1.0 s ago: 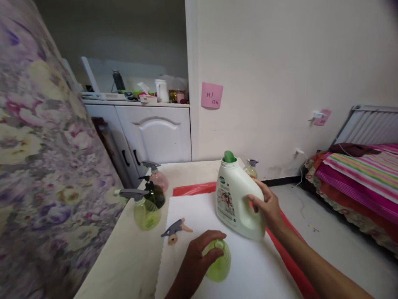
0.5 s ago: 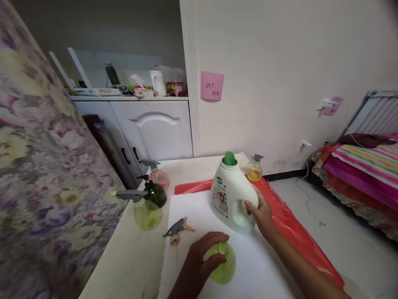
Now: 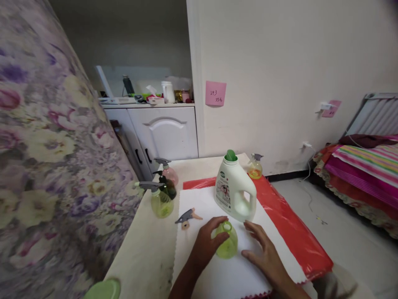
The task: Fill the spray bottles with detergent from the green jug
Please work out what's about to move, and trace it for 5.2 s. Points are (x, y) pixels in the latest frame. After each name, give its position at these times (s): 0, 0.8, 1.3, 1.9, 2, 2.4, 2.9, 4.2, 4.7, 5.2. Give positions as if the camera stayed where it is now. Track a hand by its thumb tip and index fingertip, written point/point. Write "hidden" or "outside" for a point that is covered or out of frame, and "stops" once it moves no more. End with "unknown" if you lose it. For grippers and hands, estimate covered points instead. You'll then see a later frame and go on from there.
yellow-green ribbed spray bottle: (226, 240) (225, 243) (225, 241) (226, 240) (226, 239) (229, 239) (230, 241) (229, 250) (228, 262) (227, 259)
gray spray head with peach trigger: (187, 217) (187, 217) (184, 209) (177, 191) (187, 191) (203, 195) (225, 218) (211, 220) (208, 217) (209, 217)
left hand: (227, 233)/(228, 220) (187, 224)/(183, 231) (183, 215)/(183, 226) (197, 195)/(200, 189) (206, 193)/(208, 190) (221, 199)/(222, 197) (234, 223)/(231, 213) (228, 226)/(224, 218) (219, 228)/(225, 217) (219, 228)/(222, 221)
right hand: (244, 249)/(246, 223) (228, 259)/(230, 228) (228, 260)/(230, 226) (226, 258)/(231, 224) (226, 258)/(231, 224) (226, 257)/(231, 223) (226, 257)/(232, 222) (227, 276)/(229, 231) (233, 295)/(224, 243) (228, 294)/(226, 239)

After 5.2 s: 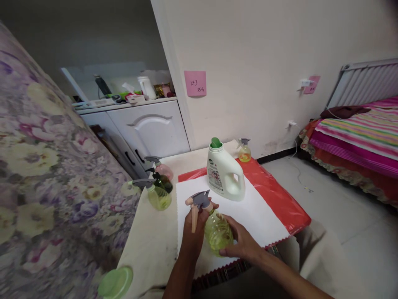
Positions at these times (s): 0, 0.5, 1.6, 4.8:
left hand: (208, 208)/(211, 202) (209, 206)/(210, 200) (208, 204)/(210, 200) (196, 199)/(193, 195)
right hand: (221, 257)/(217, 217) (231, 247)/(221, 219) (231, 220)/(219, 221) (234, 221)/(214, 221)

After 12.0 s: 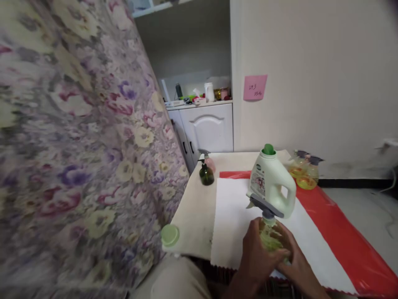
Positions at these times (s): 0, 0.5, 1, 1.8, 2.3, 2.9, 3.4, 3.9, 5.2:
yellow-green ribbed spray bottle: (271, 236) outside outside (285, 261) (259, 236) (254, 237) (260, 240) (263, 241) (260, 218)
gray spray head with green trigger: (264, 207) (289, 254) (305, 263) (269, 210) (244, 200) (233, 194) (210, 183) (203, 183) (222, 192)
left hand: (288, 259)/(267, 221) (311, 291)/(322, 280) (339, 289)/(321, 263) (283, 232)/(283, 225) (254, 213)/(254, 209) (238, 201)/(239, 198) (213, 191)/(213, 184) (205, 191)/(208, 184) (223, 196)/(221, 193)
right hand: (271, 254)/(276, 223) outside/(291, 282) outside/(299, 282) outside/(269, 236) (258, 246)/(250, 219) (256, 264)/(249, 222) (260, 266)/(258, 226) (264, 265)/(263, 227) (257, 234)/(262, 208)

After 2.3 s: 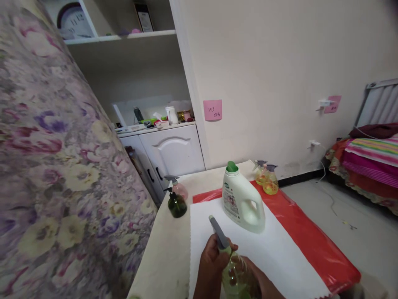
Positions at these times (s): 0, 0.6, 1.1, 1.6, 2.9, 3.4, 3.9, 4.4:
yellow-green ribbed spray bottle: (239, 280) (236, 280) (244, 279) (247, 279) (241, 248) (238, 248) (235, 247) (235, 245)
gray spray head with green trigger: (219, 234) (207, 229) (179, 223) (172, 223) (198, 225) stops
left hand: (230, 251)/(229, 244) (211, 239)/(213, 234) (182, 234)/(182, 223) (174, 234)/(176, 224) (200, 232)/(197, 228) (224, 236)/(224, 228) (234, 239)/(231, 225) (236, 234)/(235, 224)
right hand: (239, 298)/(228, 258) outside/(230, 259) outside/(240, 259) outside/(245, 258) (240, 272)/(240, 234) (239, 265)/(240, 230) (239, 270)/(240, 230) (262, 215)/(264, 205)

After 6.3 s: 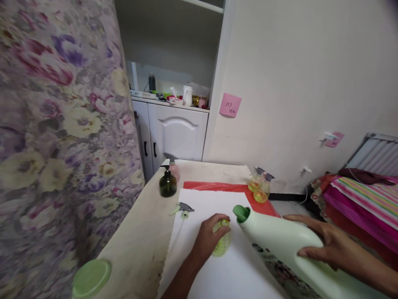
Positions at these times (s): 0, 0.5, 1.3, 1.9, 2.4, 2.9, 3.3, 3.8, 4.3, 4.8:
pale green detergent jug: (295, 253) (299, 258) (298, 255) (303, 252) (304, 249) (304, 249) (305, 250) (303, 247) stops
right hand: (300, 252)/(284, 222) (297, 253)/(276, 222) (294, 248)/(272, 220) (295, 244)/(272, 219) (294, 239)/(272, 215) (295, 237)/(271, 213) stops

